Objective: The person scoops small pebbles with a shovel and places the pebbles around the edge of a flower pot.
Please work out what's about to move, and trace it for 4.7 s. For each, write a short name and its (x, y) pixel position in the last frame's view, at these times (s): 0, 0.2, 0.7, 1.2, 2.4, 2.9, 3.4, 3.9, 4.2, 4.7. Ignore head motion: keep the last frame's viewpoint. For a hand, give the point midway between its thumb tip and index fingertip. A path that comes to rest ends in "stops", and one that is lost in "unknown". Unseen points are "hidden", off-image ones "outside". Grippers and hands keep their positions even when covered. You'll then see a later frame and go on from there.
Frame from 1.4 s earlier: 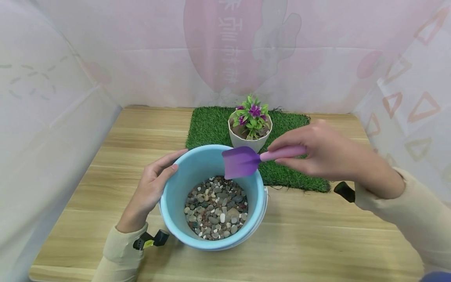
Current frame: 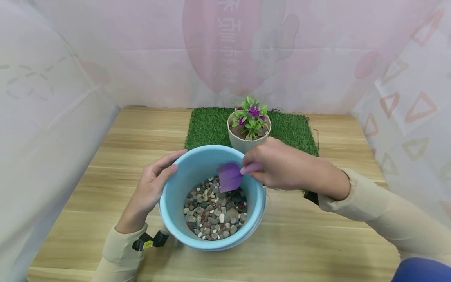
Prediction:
purple shovel with pink handle: (238, 173) (238, 173) (235, 176) (231, 179) (221, 190) (214, 192) (212, 195) (212, 198) (214, 197) (218, 195)
right hand: (239, 175) (240, 175) (239, 177) (231, 180) (217, 186) (209, 190) (208, 194) (212, 197) (216, 197) (226, 193)

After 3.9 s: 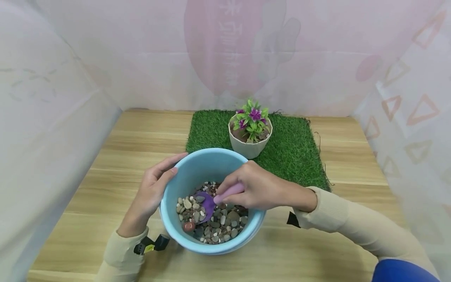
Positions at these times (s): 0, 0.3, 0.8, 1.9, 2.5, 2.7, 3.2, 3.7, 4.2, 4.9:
purple shovel with pink handle: (214, 201) (215, 200) (220, 198) (236, 186) (242, 182) (245, 181) (249, 179) (254, 176) (262, 173) (271, 170)
right hand: (213, 200) (217, 200) (227, 196) (247, 186) (255, 182) (258, 181) (263, 178) (268, 177) (275, 173) (286, 170)

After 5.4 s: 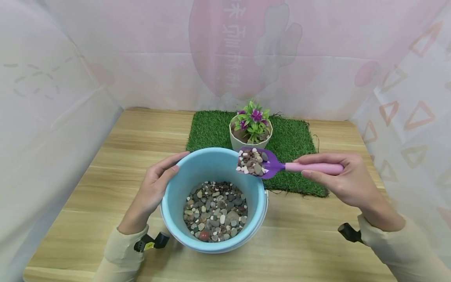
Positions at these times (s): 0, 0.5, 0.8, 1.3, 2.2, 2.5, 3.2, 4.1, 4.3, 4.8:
purple shovel with pink handle: (280, 166) (289, 163) (294, 160) (302, 158) (304, 150) (303, 146) (299, 139) (289, 132) (288, 130) (284, 128)
right hand: (296, 168) (304, 165) (309, 163) (315, 159) (313, 152) (312, 150) (306, 142) (293, 133) (291, 132) (287, 132)

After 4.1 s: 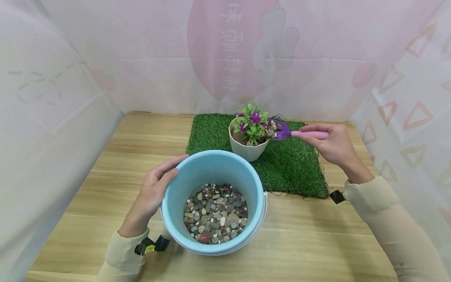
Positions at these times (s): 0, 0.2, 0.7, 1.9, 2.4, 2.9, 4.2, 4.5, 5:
purple shovel with pink handle: (288, 133) (286, 131) (283, 130) (276, 124) (273, 122) (273, 121) (280, 117) (281, 117) (284, 117)
right hand: (292, 135) (290, 133) (286, 133) (278, 131) (273, 128) (274, 127) (281, 123) (283, 123) (287, 123)

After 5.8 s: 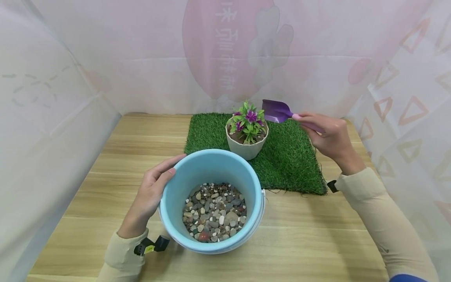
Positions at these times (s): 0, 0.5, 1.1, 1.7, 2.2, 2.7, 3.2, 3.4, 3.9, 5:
purple shovel with pink handle: (289, 115) (293, 115) (298, 117) (300, 117) (284, 132) (264, 146) (250, 160) (247, 164) (240, 175) (233, 192)
right hand: (291, 122) (296, 123) (303, 125) (308, 129) (300, 143) (280, 153) (262, 163) (257, 166) (247, 178) (239, 189)

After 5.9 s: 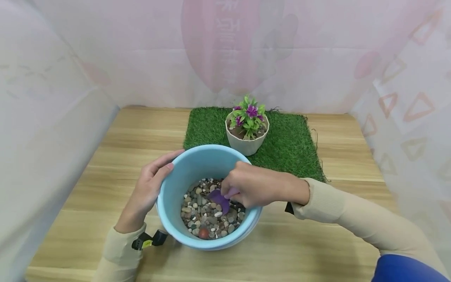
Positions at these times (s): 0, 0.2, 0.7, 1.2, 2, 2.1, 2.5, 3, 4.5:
purple shovel with pink handle: (224, 198) (223, 198) (215, 205) (211, 206) (211, 198) (213, 196) (219, 189) (229, 182) (265, 157)
right hand: (222, 196) (220, 197) (211, 203) (209, 203) (218, 194) (221, 193) (229, 185) (240, 180) (279, 157)

